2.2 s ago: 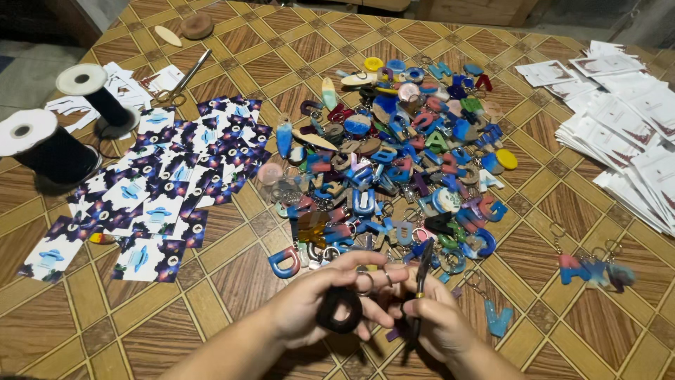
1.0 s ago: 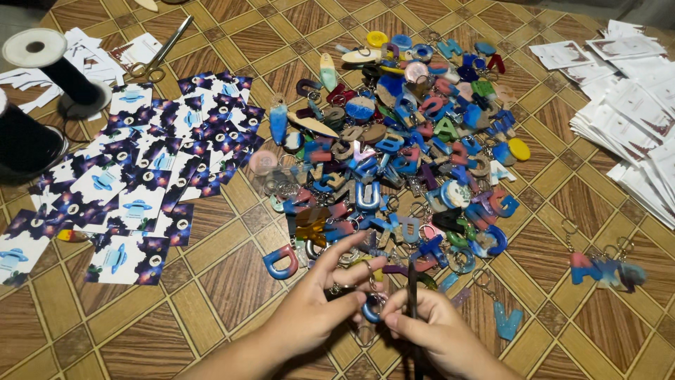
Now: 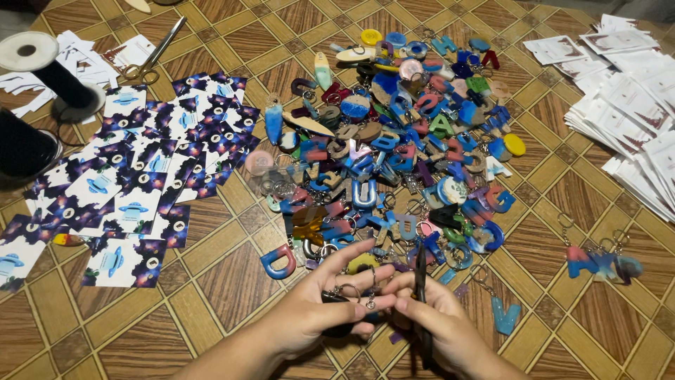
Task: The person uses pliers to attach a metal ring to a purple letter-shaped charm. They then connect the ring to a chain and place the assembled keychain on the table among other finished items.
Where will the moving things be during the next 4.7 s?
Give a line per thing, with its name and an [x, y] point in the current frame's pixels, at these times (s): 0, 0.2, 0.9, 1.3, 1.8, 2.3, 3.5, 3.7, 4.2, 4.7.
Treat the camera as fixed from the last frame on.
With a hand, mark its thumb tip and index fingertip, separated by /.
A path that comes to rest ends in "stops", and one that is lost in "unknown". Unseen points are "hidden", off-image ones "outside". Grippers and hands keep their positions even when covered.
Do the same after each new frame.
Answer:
black pliers with yellow trim: [421, 296] [423, 295] [421, 298] [424, 298] [424, 296] [428, 292] [397, 307] [397, 322] [398, 280] [402, 271]
dark letter D keychain: [336, 315] [338, 309] [342, 314] [340, 309] [337, 293] hidden hidden hidden hidden hidden
blue and pink letter C keychain: [373, 315] [373, 314] [373, 312] [373, 311] [377, 303] hidden [374, 304] [379, 302] [384, 265] [388, 258]
left hand: [369, 309]/[373, 244] [369, 317]/[379, 249] [375, 330]/[392, 265] [375, 326]/[392, 265] [365, 287]/[373, 276] [403, 320]/[397, 303] [347, 334]/[344, 331] [347, 364]/[348, 359] [355, 312]/[351, 311] [361, 329]/[359, 330]
right hand: [394, 298]/[387, 292] [398, 297]/[387, 287] [394, 301]/[388, 295] [399, 300]/[390, 295] [404, 300]/[411, 307] [403, 292]/[397, 299] [395, 321]/[392, 322] [394, 336]/[395, 325] [387, 292]/[391, 265] [396, 282]/[397, 274]

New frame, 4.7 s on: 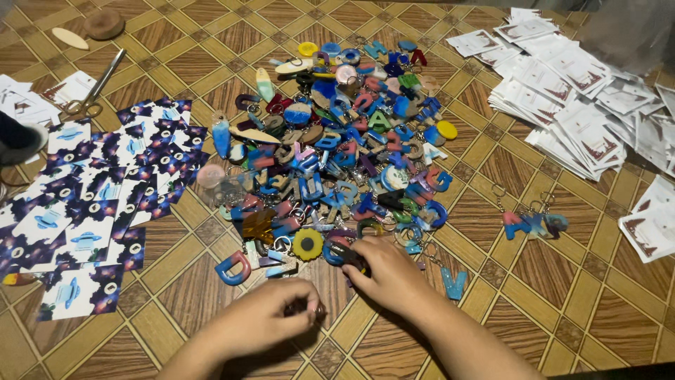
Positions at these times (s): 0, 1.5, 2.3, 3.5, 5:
black pliers with yellow trim: [352, 259] [368, 265] [383, 281] [363, 297] [378, 289]
dark letter D keychain: hidden [316, 326] [308, 299] [312, 295] [328, 296]
left hand: [314, 316]/[312, 318] [341, 284]/[348, 307] [294, 247]/[324, 226] [296, 256]/[337, 240] [329, 270]/[334, 280]
right hand: [347, 270]/[349, 262] [339, 281]/[344, 291] [385, 314]/[355, 286] [373, 320]/[361, 302] [399, 304]/[369, 294]

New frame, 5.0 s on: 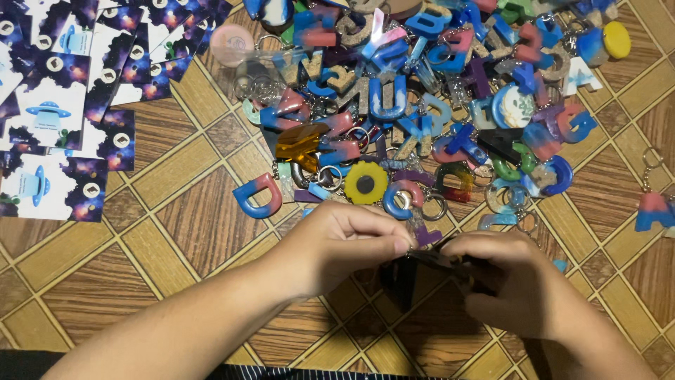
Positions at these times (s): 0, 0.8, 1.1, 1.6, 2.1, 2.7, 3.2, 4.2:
black pliers with yellow trim: [454, 268] [458, 261] [458, 262] [449, 258] [443, 279] [436, 284] [443, 260] [444, 254]
dark letter D keychain: [398, 281] [387, 287] [387, 287] [390, 242] [371, 260] [396, 241] [417, 225] [428, 219]
left hand: [408, 245]/[408, 257] [409, 249]/[388, 271] [410, 252]/[388, 273] [413, 253]/[408, 230] [395, 259]/[390, 246] [398, 260]/[384, 261] [401, 244]/[389, 246] [396, 232]/[391, 224]
right hand: [478, 295]/[440, 273] [459, 274]/[458, 255] [464, 271]/[462, 253] [455, 272]/[451, 269] [436, 298]/[428, 287] [429, 306]/[427, 299] [437, 270]/[449, 255] [436, 265]/[451, 255]

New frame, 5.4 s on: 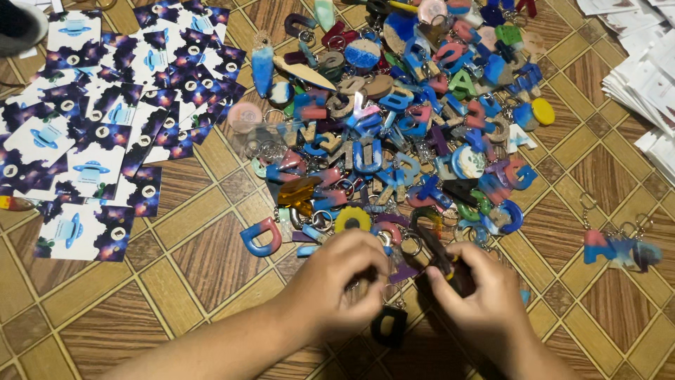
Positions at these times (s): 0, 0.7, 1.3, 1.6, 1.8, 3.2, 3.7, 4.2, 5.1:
black pliers with yellow trim: [440, 256] [447, 273] [440, 277] [447, 278] [446, 287] [421, 275] [430, 274] [429, 275] [424, 279]
dark letter D keychain: [388, 325] [395, 272] [385, 276] [382, 280] [376, 274] [348, 257] [359, 282] [359, 284] [354, 271]
left hand: [379, 283]/[385, 275] [390, 283]/[390, 268] [376, 264]/[378, 258] [368, 269]/[380, 258] [394, 282]/[397, 265] [367, 255]/[357, 233] [383, 260]/[374, 241] [380, 263]/[374, 233] [396, 297]/[364, 262]
right hand: [432, 274]/[441, 267] [422, 292]/[417, 279] [407, 285]/[431, 279] [417, 280]/[435, 277] [416, 286]/[431, 283] [416, 285]/[420, 267] [426, 270]/[438, 255] [425, 272]/[433, 257] [422, 285]/[430, 266]

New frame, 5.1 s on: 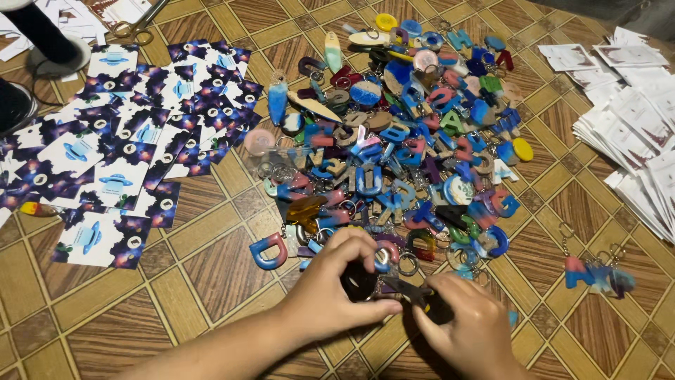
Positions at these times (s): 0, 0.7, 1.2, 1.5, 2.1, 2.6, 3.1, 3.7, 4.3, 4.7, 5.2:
black pliers with yellow trim: [420, 297] [424, 297] [429, 294] [431, 296] [437, 296] [434, 297] [433, 297] [433, 305] [427, 310] [426, 311] [429, 304]
dark letter D keychain: [358, 281] [357, 284] [355, 280] [356, 280] [357, 281] [360, 282] [359, 285] [359, 292] [378, 323] [375, 330] [384, 313]
left hand: [395, 306]/[367, 273] [383, 282]/[385, 273] [389, 283]/[388, 278] [390, 283]/[390, 281] [389, 285]/[390, 277] [385, 284]/[389, 278] [388, 283]/[396, 278] [389, 291]/[397, 290] [385, 300]/[379, 301] [387, 302]/[376, 304] [389, 290]/[375, 297]
right hand: [418, 302]/[425, 284] [423, 302]/[433, 287] [424, 307]/[431, 289] [431, 310]/[433, 287] [441, 305]/[445, 286] [437, 306]/[444, 288] [434, 306]/[434, 288] [433, 315]/[430, 297] [423, 313]/[424, 300] [426, 308]/[426, 298] [425, 314]/[426, 307]

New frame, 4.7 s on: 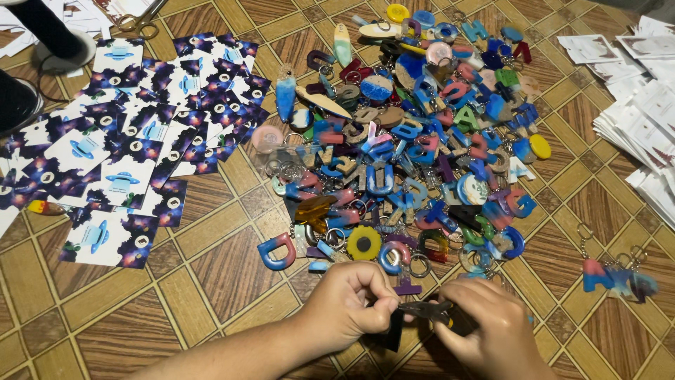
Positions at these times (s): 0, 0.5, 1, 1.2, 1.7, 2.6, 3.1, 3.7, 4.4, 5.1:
black pliers with yellow trim: [438, 312] [441, 305] [466, 312] [475, 313] [489, 319] [436, 305] [432, 299] [429, 311] [445, 302] [458, 295]
dark letter D keychain: [386, 332] [394, 315] [415, 302] [430, 297] [432, 300] [422, 328] [421, 327] [405, 329] [413, 334] hidden
left hand: [398, 304]/[386, 306] [400, 292]/[385, 299] [396, 283]/[396, 287] [399, 284]/[402, 285] [401, 297]/[400, 301] [391, 271]/[397, 275] [391, 277]/[395, 276] [400, 298]/[400, 300] [399, 297]/[396, 297] [381, 305]/[383, 298]
right hand: [438, 309]/[438, 300] [436, 316]/[438, 309] [426, 310]/[448, 310] [436, 308]/[458, 310] [444, 306]/[468, 313] [431, 320]/[438, 307] [426, 310]/[450, 311] [400, 307]/[414, 306] [408, 304]/[430, 313] [419, 317]/[441, 314]

